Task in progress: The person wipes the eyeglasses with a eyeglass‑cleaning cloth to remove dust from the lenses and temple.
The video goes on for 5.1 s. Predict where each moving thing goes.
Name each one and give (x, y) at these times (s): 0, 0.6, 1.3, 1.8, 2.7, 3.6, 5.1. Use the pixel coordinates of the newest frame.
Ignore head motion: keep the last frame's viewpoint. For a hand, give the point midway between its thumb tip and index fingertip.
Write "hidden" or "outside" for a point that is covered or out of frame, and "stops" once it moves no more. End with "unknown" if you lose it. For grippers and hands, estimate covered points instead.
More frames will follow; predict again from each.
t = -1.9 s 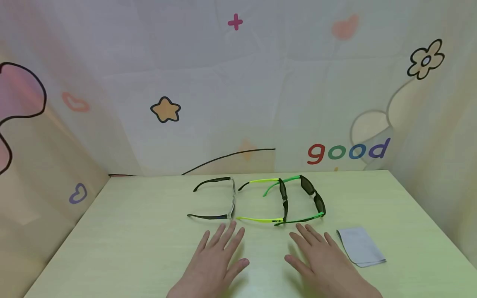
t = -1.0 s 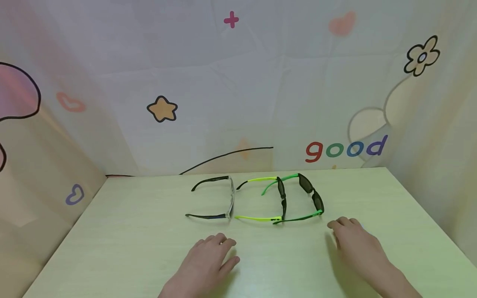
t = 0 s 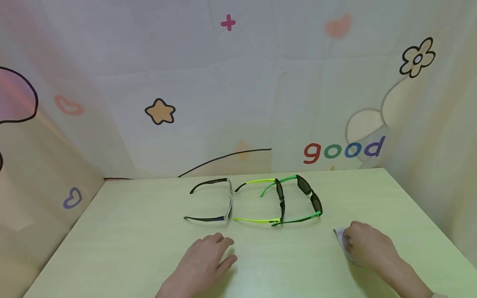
clear-framed sunglasses with black temples: (230, 200) (230, 200) (230, 200) (230, 200) (230, 200) (230, 197) (265, 200)
pale blue-grey cleaning cloth: (346, 243) (346, 245) (351, 248) (350, 247) (333, 234) (314, 225) (273, 217)
left hand: (235, 245) (234, 246) (231, 237) (222, 219) (226, 215) (225, 211) (253, 222)
right hand: (344, 239) (343, 237) (341, 237) (341, 236) (325, 225) (309, 219) (270, 208)

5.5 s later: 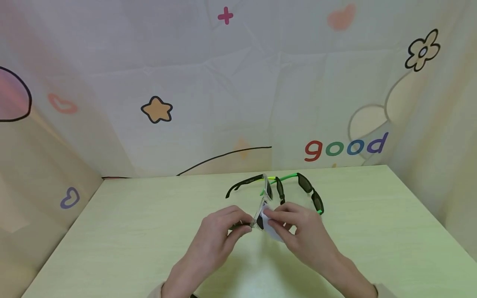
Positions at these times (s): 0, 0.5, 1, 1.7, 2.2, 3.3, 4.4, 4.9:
clear-framed sunglasses with black temples: (263, 199) (265, 198) (269, 204) (271, 205) (274, 207) stops
pale blue-grey cleaning cloth: (271, 223) (268, 226) (277, 215) (275, 217) (271, 226) (281, 218) (272, 226) (280, 220)
left hand: (253, 222) (254, 220) (257, 227) (258, 227) (260, 230) (261, 234) stops
right hand: (266, 215) (264, 220) (272, 207) (271, 216) (268, 227) (276, 216) (269, 225) (274, 216)

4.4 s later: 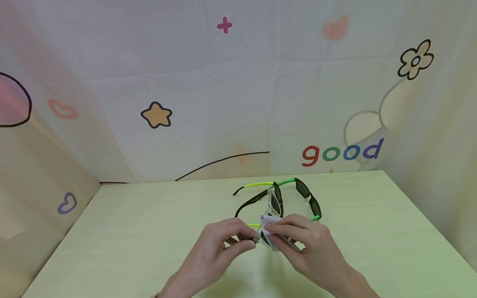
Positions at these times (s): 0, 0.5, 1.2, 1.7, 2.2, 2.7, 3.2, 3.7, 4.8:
clear-framed sunglasses with black temples: (271, 214) (271, 214) (271, 213) (270, 214) (273, 215) (278, 219) (281, 220) (280, 219) (282, 222)
pale blue-grey cleaning cloth: (270, 230) (277, 224) (270, 228) (268, 234) (291, 216) (290, 215) (295, 212) (291, 214) (297, 211)
left hand: (257, 237) (258, 239) (257, 237) (257, 236) (257, 236) (261, 242) (262, 246) (262, 244) (263, 249)
right hand: (267, 229) (272, 220) (267, 229) (265, 235) (287, 208) (285, 206) (290, 203) (285, 206) (290, 201)

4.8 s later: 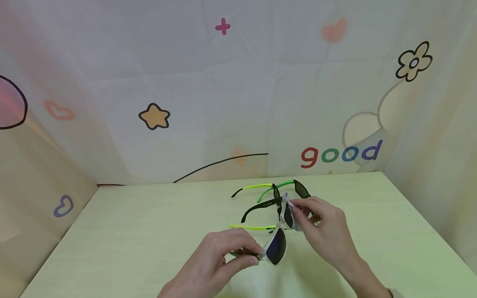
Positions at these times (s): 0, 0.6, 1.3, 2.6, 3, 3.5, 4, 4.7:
pale blue-grey cleaning cloth: (295, 214) (288, 215) (287, 215) (288, 214) (284, 216) (280, 211) (281, 216) (280, 228)
left hand: (261, 252) (260, 250) (259, 249) (257, 248) (257, 247) (255, 246) (252, 242) (248, 226)
right hand: (289, 203) (284, 207) (283, 207) (282, 207) (279, 211) (274, 219) (274, 224) (276, 226)

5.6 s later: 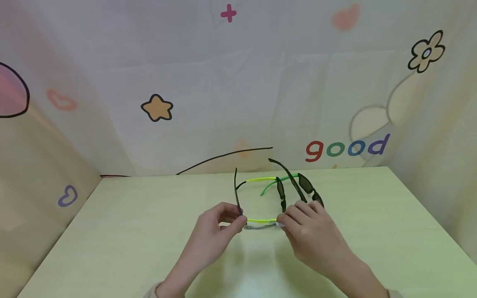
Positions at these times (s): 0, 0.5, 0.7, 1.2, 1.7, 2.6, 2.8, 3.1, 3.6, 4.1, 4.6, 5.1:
clear-framed sunglasses with black temples: (277, 223) (275, 214) (273, 212) (279, 214) (285, 217) (287, 220) stops
pale blue-grey cleaning cloth: (281, 223) (280, 216) (279, 215) (265, 221) (263, 221) (265, 231) (267, 223) (266, 222) (266, 228) (270, 220) (266, 228) (269, 220)
left hand: (246, 212) (246, 215) (246, 215) (255, 221) (261, 223) stops
right hand: (279, 218) (277, 215) (279, 217) (267, 221) (267, 221) (266, 225) (267, 219) (267, 222) (266, 227) (272, 220) (267, 228) (269, 219)

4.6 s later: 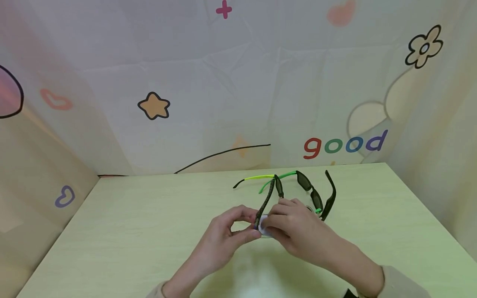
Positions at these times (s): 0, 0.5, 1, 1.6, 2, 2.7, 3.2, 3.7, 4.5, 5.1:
clear-framed sunglasses with black temples: (287, 219) (285, 219) (284, 217) (285, 219) (273, 212) (275, 216) stops
pale blue-grey cleaning cloth: (264, 226) (267, 218) (263, 223) (270, 220) (283, 213) (285, 208) (282, 213) (282, 213) (282, 213) (286, 208)
left hand: (262, 224) (260, 224) (260, 222) (260, 225) (254, 217) stops
right hand: (265, 226) (267, 217) (265, 224) (268, 213) (281, 208) (288, 208) (283, 208) (291, 206) (283, 209) (286, 206)

